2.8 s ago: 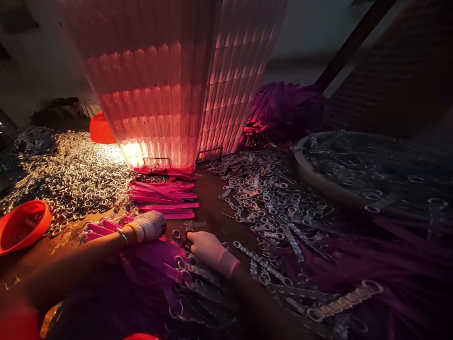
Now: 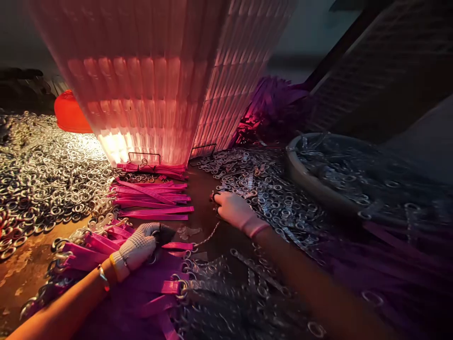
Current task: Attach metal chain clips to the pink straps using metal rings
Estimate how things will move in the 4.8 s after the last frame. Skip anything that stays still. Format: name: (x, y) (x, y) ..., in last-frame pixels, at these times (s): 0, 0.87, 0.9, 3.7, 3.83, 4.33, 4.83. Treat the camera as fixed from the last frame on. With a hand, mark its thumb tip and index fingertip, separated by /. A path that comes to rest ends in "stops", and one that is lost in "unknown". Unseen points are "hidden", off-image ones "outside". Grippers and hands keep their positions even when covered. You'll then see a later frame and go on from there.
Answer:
metal chain clip: (207, 237) (193, 251) (194, 252) (196, 254) (193, 256) hidden hidden
pink strap: (176, 246) (174, 267) (174, 267) hidden hidden hidden hidden
left hand: (173, 236)/(175, 238) (181, 245)/(174, 258) (182, 245)/(174, 261) (176, 237)/(175, 254) (172, 233)/(172, 249) (173, 228)/(171, 243) unknown
right hand: (217, 207)/(212, 206) (187, 224)/(181, 210) (184, 229)/(178, 215) (212, 204)/(202, 210) (202, 210)/(198, 209) (179, 235)/(171, 224) (193, 252)/(176, 243)

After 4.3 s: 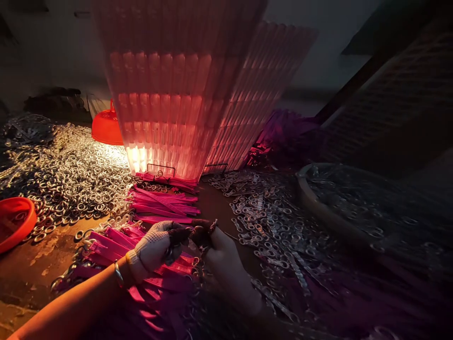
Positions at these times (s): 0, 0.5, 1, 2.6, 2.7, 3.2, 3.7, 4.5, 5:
right hand: (194, 236)/(188, 225) (205, 254)/(190, 244) (204, 254)/(207, 256) (194, 249)/(187, 250) (196, 250)/(188, 249) (198, 248)/(190, 245) (195, 246)/(189, 242) (187, 255)/(187, 253) (259, 280)/(249, 275)

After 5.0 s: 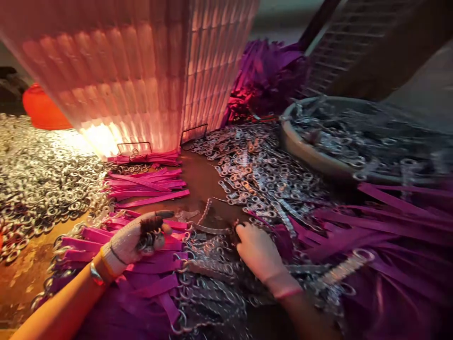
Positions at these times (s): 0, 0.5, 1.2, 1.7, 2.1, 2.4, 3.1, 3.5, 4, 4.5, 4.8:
handful of metal rings: (147, 241) (159, 254) (147, 256) hidden hidden hidden (148, 241) hidden hidden hidden hidden
left hand: (162, 221)/(169, 213) (169, 253)/(185, 219) (161, 224)/(170, 214) unknown
right hand: (246, 237)/(238, 234) (197, 237)/(175, 222) (181, 247)/(172, 218) (192, 263)/(163, 249) (192, 251)/(181, 245) (184, 245)/(179, 245) (185, 207)/(176, 205) (178, 236)/(166, 230) (178, 236)/(173, 238) (177, 237)/(172, 232) (169, 242)/(169, 237)

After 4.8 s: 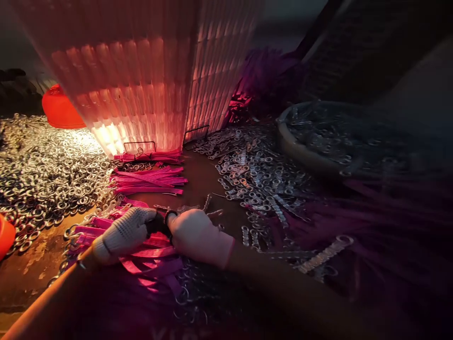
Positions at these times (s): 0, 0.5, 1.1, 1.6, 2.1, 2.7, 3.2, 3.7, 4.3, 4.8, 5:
bunch of metal chain clips: hidden hidden hidden hidden hidden hidden hidden (279, 257) (279, 257) (279, 272) (267, 266)
pink strap: hidden hidden hidden hidden (155, 188) (150, 189) (131, 197) (132, 200) (134, 197) (140, 199) (140, 199)
right hand: (176, 230)/(175, 226) (266, 255)/(252, 249) (258, 246)/(239, 230) (224, 233)/(206, 214) (206, 234)/(195, 229) (210, 211)/(199, 207) (187, 216)/(178, 215) (180, 221)/(171, 215) (172, 225)/(172, 219) (305, 271)/(291, 270) (270, 253)/(245, 242)

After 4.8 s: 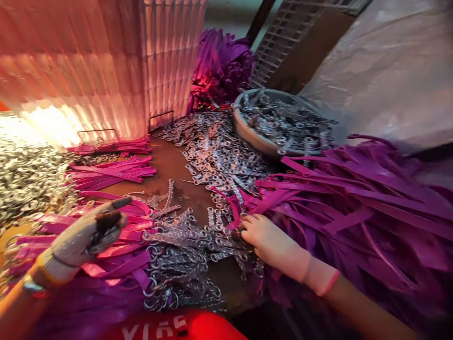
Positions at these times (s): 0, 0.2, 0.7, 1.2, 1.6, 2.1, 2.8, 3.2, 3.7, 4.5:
handful of metal rings: hidden (122, 251) (104, 243) (110, 246) (110, 243) (121, 251) hidden hidden hidden hidden
bunch of metal chain clips: (237, 246) (226, 245) (228, 244) (229, 218) (229, 211) (220, 217) (225, 216) stops
right hand: (256, 240)/(246, 241) (229, 231)/(209, 225) (241, 232)/(227, 232) (224, 223)/(220, 223) (235, 182)/(232, 182) (213, 184)/(204, 177) (138, 219)/(136, 216) (161, 228)/(151, 226) (164, 197)/(156, 199) (145, 216)/(139, 217)

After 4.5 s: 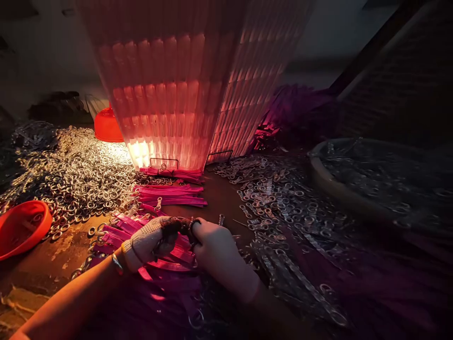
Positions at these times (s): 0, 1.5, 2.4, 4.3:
handful of metal rings: hidden (146, 215) hidden (99, 226)
left hand: (182, 220)/(175, 235) (155, 204)/(165, 205) (190, 248)/(188, 262) (96, 204)/(111, 211)
right hand: (199, 238)/(191, 237) (272, 253)/(265, 247) (204, 253)/(186, 227) unknown

